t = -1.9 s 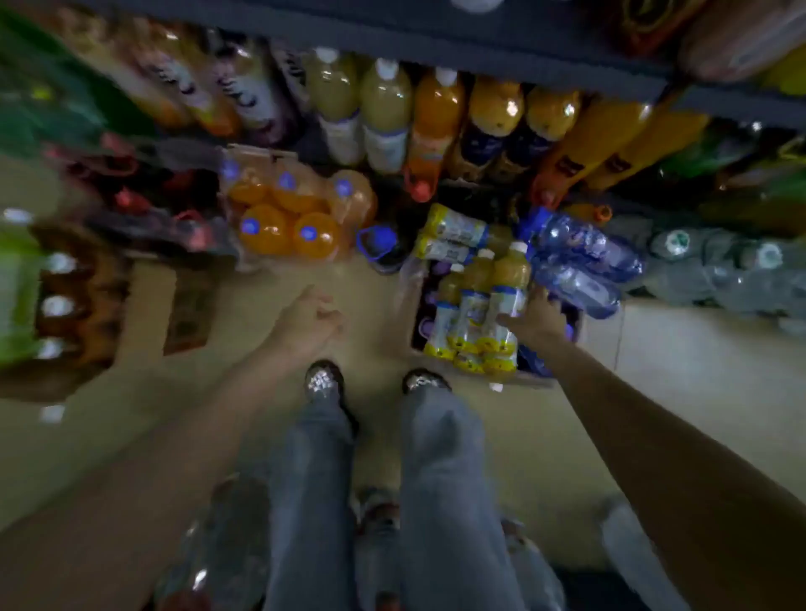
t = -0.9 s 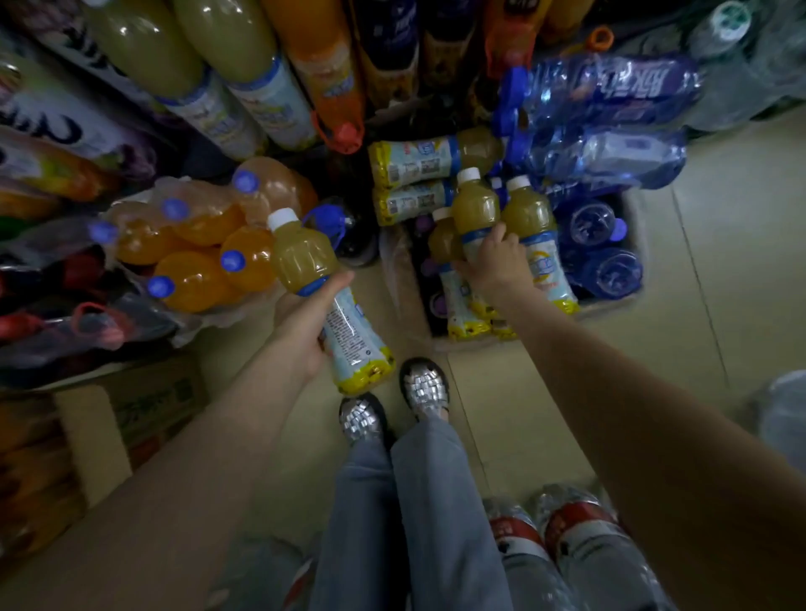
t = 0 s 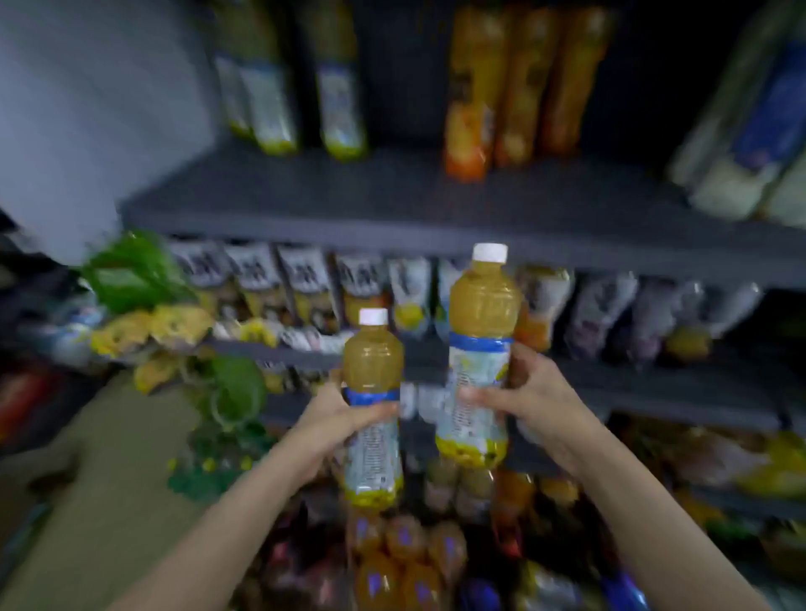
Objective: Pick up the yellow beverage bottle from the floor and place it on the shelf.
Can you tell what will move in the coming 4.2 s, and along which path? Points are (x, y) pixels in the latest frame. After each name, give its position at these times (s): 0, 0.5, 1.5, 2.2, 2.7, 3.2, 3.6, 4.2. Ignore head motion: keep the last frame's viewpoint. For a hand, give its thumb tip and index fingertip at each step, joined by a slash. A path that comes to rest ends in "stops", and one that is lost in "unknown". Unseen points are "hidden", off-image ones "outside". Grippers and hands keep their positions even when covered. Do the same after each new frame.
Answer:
yellow drink bottle with white cap: (373, 409) (154, 141) (214, 109) (196, 84) hidden hidden hidden hidden
yellow drink bottle with white cap: (479, 359) (270, 100) (265, 90) (258, 83) stops
left hand: (404, 417)/(382, 384) (196, 184)/(157, 127) (245, 178)/(203, 158) (220, 160)/(190, 140) (453, 546)/(456, 534) outside outside outside
right hand: (453, 405)/(466, 363) (256, 152)/(284, 104) (264, 148)/(292, 119) (335, 173)/(368, 152) (601, 535)/(613, 499) outside outside outside

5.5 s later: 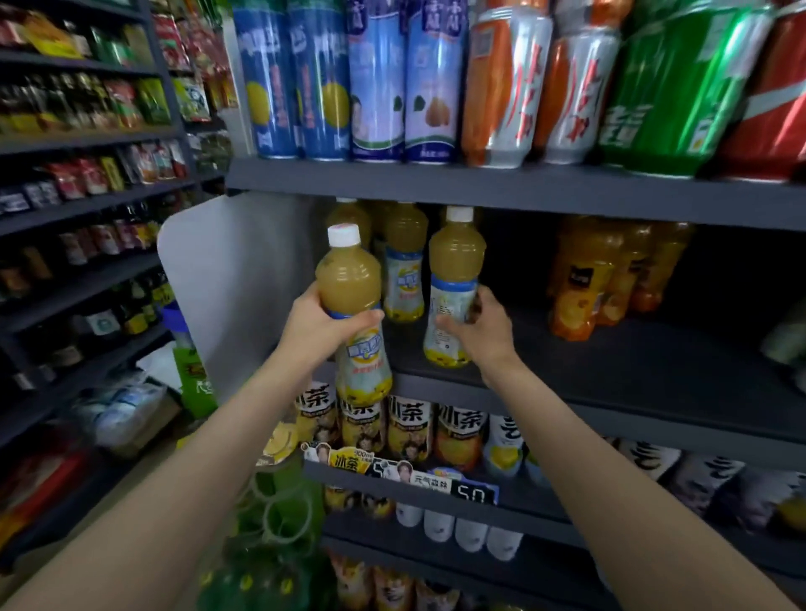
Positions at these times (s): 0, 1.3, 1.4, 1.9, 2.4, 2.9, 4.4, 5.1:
yellow drink bottle with white cap: (354, 315) (369, 260) (369, 259) hidden hidden hidden hidden (370, 258)
yellow drink bottle with white cap: (453, 287) (445, 262) (447, 263) hidden hidden hidden hidden (454, 247)
yellow drink bottle with white cap: outside outside outside outside outside outside outside (422, 320)
yellow drink bottle with white cap: outside outside outside outside outside outside outside (503, 334)
left hand: (381, 311)/(356, 287) (382, 319)/(354, 291) (372, 316)/(347, 285) outside outside outside outside (453, 336)/(421, 297)
right hand: (433, 316)/(456, 293) (437, 316)/(460, 290) (446, 327)/(463, 297) outside outside outside outside (476, 378)/(501, 316)

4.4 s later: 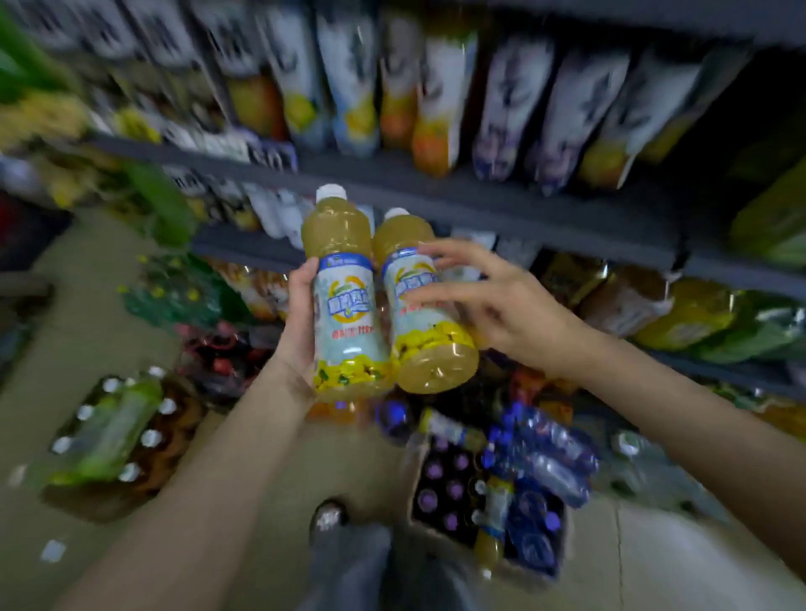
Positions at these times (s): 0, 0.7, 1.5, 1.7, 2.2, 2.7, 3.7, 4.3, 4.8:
yellow drink bottle with white cap: (344, 296) outside outside outside outside outside stops
yellow drink bottle with white cap: (422, 302) outside outside outside outside outside stops
yellow drink bottle with white cap: (494, 519) (494, 519) (494, 519) (494, 519) (494, 519) (494, 519) (494, 519) (474, 505) (381, 446)
left hand: (333, 255)/(377, 269) outside outside outside outside outside (458, 475)/(462, 459) (444, 494)/(470, 461) (387, 461)/(374, 457)
right hand: (457, 294)/(408, 283) outside outside outside outside outside (499, 525)/(516, 524) (463, 511)/(481, 494) (441, 420)/(443, 427)

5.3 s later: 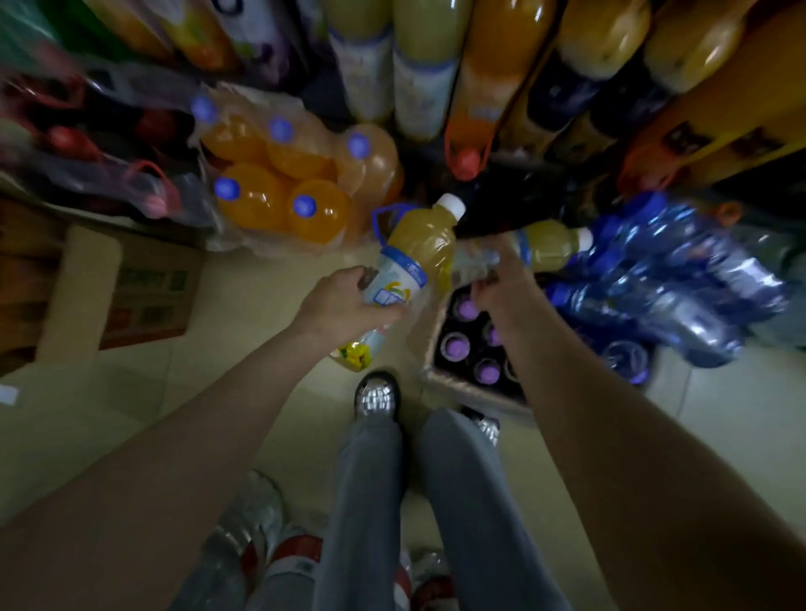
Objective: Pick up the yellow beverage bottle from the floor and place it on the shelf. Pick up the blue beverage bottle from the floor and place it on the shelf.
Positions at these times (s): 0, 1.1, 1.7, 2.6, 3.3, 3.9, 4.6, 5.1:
blue drink bottle with blue cap: (708, 252) (708, 252) (708, 252) (708, 252) (708, 252) (708, 252) (725, 262) (572, 326)

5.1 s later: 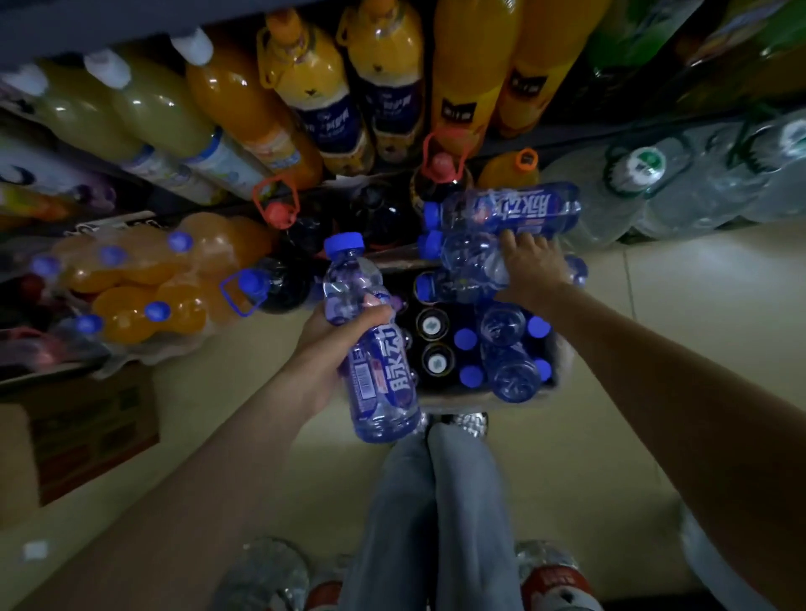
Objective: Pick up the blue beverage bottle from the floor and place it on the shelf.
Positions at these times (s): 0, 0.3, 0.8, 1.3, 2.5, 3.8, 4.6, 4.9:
blue drink bottle with blue cap: (371, 340) (387, 296) hidden hidden hidden hidden hidden hidden
blue drink bottle with blue cap: (501, 261) (561, 258) hidden hidden hidden hidden hidden hidden
left hand: (391, 312)/(386, 299) (413, 229)/(408, 234) unknown
right hand: (494, 296)/(508, 230) (522, 292)/(526, 232) unknown

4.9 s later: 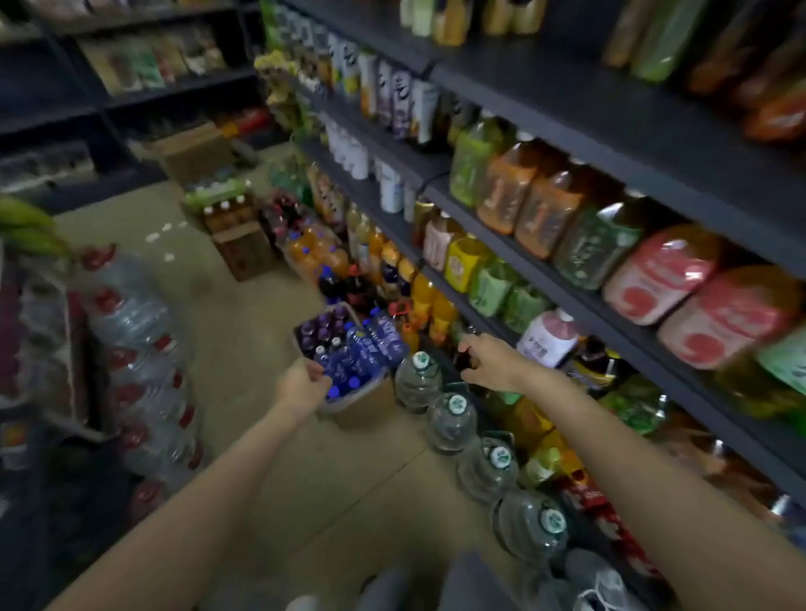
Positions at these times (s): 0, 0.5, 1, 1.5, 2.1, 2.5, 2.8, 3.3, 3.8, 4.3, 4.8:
blue drink bottle with blue cap: (388, 335) (388, 335) (383, 326) (332, 333) (320, 335) (356, 252) (466, 177) hidden hidden hidden hidden
blue drink bottle with blue cap: (365, 350) (365, 350) (365, 350) (365, 350) (371, 350) (394, 250) (563, 180) hidden hidden hidden hidden
left hand: (322, 382)/(317, 377) (297, 319)/(292, 321) (324, 343)/(323, 338) (335, 315)/(337, 320) (324, 318)/(326, 327) (369, 235)/(370, 247) (487, 164)/(488, 185) unknown
right hand: (457, 371)/(458, 347) (385, 317)/(388, 318) (378, 340)/(394, 318) (335, 332)/(337, 324) (358, 350)/(370, 343) (385, 237)/(382, 249) (557, 165)/(533, 180) unknown

